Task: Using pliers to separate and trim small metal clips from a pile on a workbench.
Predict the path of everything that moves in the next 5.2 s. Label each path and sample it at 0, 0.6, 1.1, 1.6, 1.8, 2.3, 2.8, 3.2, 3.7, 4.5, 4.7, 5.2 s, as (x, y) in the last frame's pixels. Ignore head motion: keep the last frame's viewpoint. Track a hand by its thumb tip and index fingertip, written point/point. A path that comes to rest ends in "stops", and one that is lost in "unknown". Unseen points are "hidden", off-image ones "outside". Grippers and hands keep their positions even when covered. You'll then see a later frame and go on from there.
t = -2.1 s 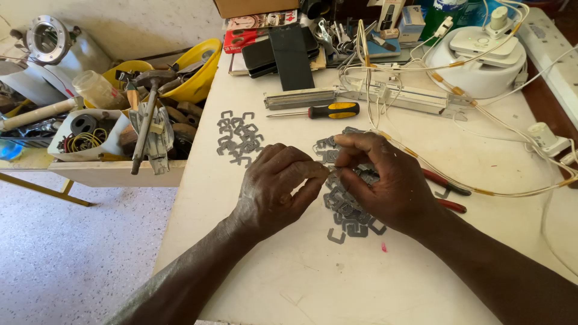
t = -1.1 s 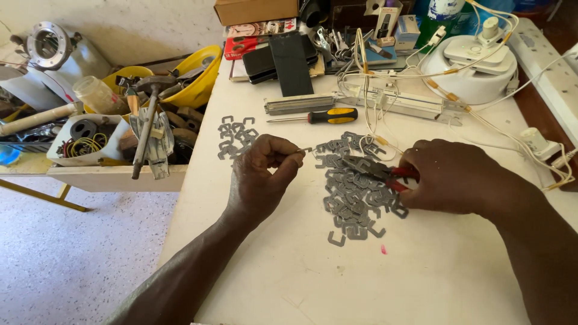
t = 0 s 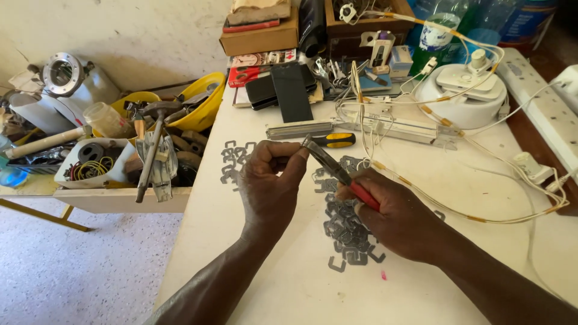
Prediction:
red-handled pliers: (354, 187) (349, 194) (349, 196) (345, 198) (349, 189) (346, 193) (362, 200) (363, 213) (363, 213) (363, 213) (363, 213) (366, 206)
small gray C-shaped metal clip: (304, 145) (301, 153) (303, 154) (300, 153) (309, 136) (298, 152) (311, 165) (334, 182) (335, 175) (327, 196) (330, 196) (282, 179)
left hand: (304, 152)/(299, 148) (291, 158)/(295, 161) (298, 161)/(301, 164) (301, 163)/(297, 161) (307, 164)/(300, 149) (295, 161)/(295, 163) (305, 171)/(298, 172) (332, 188)/(321, 180) (324, 179)/(322, 167) (292, 189)/(297, 181) (326, 200)/(327, 198) (277, 179)/(277, 181)
right hand: (365, 212)/(346, 207) (352, 212)/(337, 210) (352, 217)/(355, 222) (352, 215)/(340, 219) (355, 208)/(342, 208) (353, 209)/(343, 207) (358, 219)/(372, 209) (345, 195)/(343, 188) (352, 182)/(347, 177) (340, 200)/(335, 199) (341, 201)/(337, 198) (349, 216)/(352, 191)

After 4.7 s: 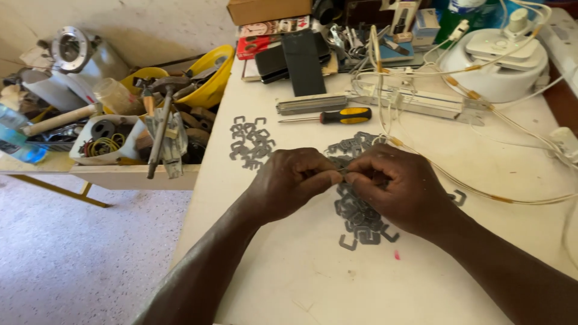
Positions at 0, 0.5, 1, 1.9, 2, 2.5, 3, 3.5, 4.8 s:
red-handled pliers: (377, 181) (382, 181) (384, 182) (408, 168) (409, 168) (397, 163) stops
small gray C-shaped metal clip: (342, 172) (292, 154) (259, 152) hidden hidden hidden hidden hidden hidden
small gray C-shaped metal clip: hidden hidden hidden hidden hidden (351, 177) (350, 176) (356, 168) (340, 156)
left hand: (338, 175)/(339, 173) (286, 154)/(286, 157) (257, 156)/(254, 159) (348, 200)/(340, 182) (344, 196)/(339, 183) (346, 190)/(343, 183) (345, 189)/(343, 184) (353, 179)/(352, 164) (336, 160)/(330, 155)
right hand: (353, 177)/(350, 174) (361, 193)/(365, 167) (364, 188)/(366, 165) (396, 163)/(388, 149) (395, 163)/(387, 151) (372, 190)/(365, 181) (368, 190)/(362, 177) (378, 175)/(360, 163) (379, 162)/(374, 144)

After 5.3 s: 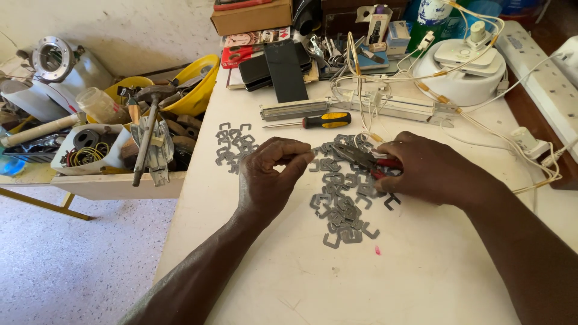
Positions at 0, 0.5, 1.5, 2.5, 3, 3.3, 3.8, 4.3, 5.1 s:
red-handled pliers: (379, 164) (384, 170) (336, 171) (335, 171) (334, 172) (334, 168) (338, 169) (346, 169) (359, 183)
small gray C-shaped metal clip: (315, 149) (291, 131) (289, 129) (291, 133) (285, 131) (286, 128) (289, 132) (283, 121) (327, 162)
left hand: (309, 155)/(309, 154) (288, 140)/(285, 136) (282, 137)/(286, 136) (287, 136)/(291, 137) (281, 137)/(287, 141) (282, 133)/(287, 139) (287, 138)/(287, 139) (275, 136)/(278, 143) (329, 169)/(322, 169)
right hand: (375, 185)/(377, 155) (368, 176)/(403, 190) (334, 195)/(318, 185) (334, 185)/(338, 202) (325, 186)/(327, 192) (328, 186)/(323, 191) (331, 179)/(319, 185) (346, 192)/(332, 194) (334, 170)/(331, 160)

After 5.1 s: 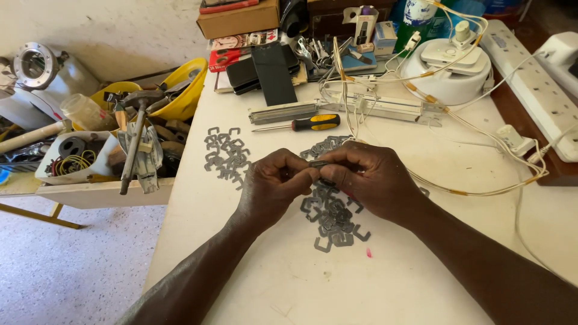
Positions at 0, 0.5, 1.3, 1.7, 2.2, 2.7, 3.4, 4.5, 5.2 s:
left hand: (319, 172)/(312, 172) (310, 167)/(307, 158) (311, 169)/(306, 161) (309, 166)/(304, 158) (305, 160)/(305, 151) (308, 165)/(307, 157) (314, 170)/(317, 170) (302, 170)/(316, 164) (298, 169)/(314, 168)
right hand: (324, 173)/(320, 163) (330, 165)/(326, 155) (332, 163)/(330, 155) (328, 174)/(323, 166) (334, 166)/(327, 157) (326, 170)/(321, 159) (327, 169)/(326, 168) (325, 167)/(325, 162) (322, 173)/(321, 166)

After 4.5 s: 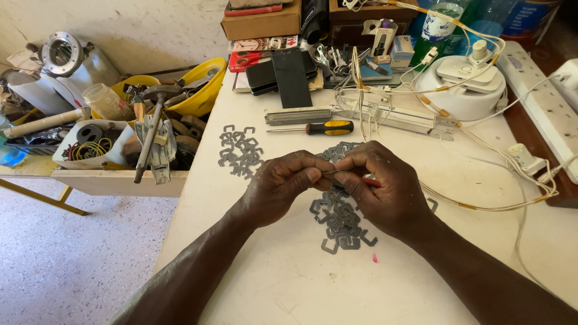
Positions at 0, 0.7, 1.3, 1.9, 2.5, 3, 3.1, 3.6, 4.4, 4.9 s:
small gray C-shaped metal clip: (330, 172) (327, 176) (326, 178) (333, 179) (340, 180) (341, 179) (341, 178) (327, 178) (326, 182) (324, 182)
left hand: (317, 172)/(331, 167) (312, 170)/(328, 171) (312, 171)/(328, 172) (323, 178)/(336, 176) (238, 175)/(240, 165) (234, 166)/(235, 160) (233, 160)/(231, 154) (312, 174)/(315, 165) (321, 185)/(322, 173) (320, 184)/(321, 173)
right hand: (341, 170)/(340, 166) (337, 176)/(337, 169) (336, 178)/(335, 174) (337, 179)/(341, 177) (342, 182)/(342, 181) (344, 180)/(344, 181) (346, 182)/(346, 182) (341, 180)/(344, 179) (331, 184)/(335, 183) (328, 188)/(330, 181)

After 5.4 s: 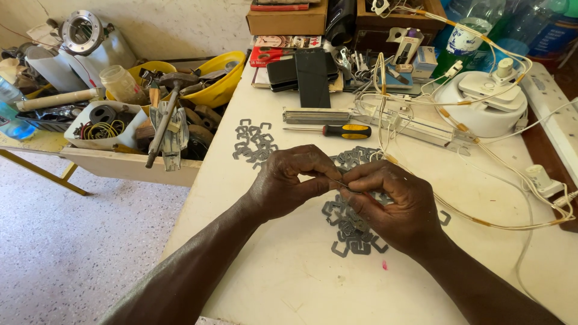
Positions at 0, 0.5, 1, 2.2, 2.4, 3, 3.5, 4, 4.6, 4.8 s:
small gray C-shaped metal clip: (340, 183) (342, 184) (342, 184) (343, 183) (344, 180) (261, 142) stops
left hand: (338, 184)/(339, 175) (338, 184)/(340, 177) (340, 184)/(339, 177) (339, 184)/(339, 175) (339, 181)/(340, 172) (252, 146)/(256, 140) (248, 143)/(253, 137) (259, 143)/(259, 136) (310, 171)/(313, 167) (331, 197)/(328, 196)
right hand: (348, 194)/(351, 190) (354, 191)/(361, 190) (354, 190)/(351, 182) (348, 191)/(345, 181) (349, 190)/(345, 177) (359, 182)/(359, 176) (361, 182)/(359, 178) (371, 176)/(370, 168) (380, 169)/(378, 161) (377, 172)/(375, 165)

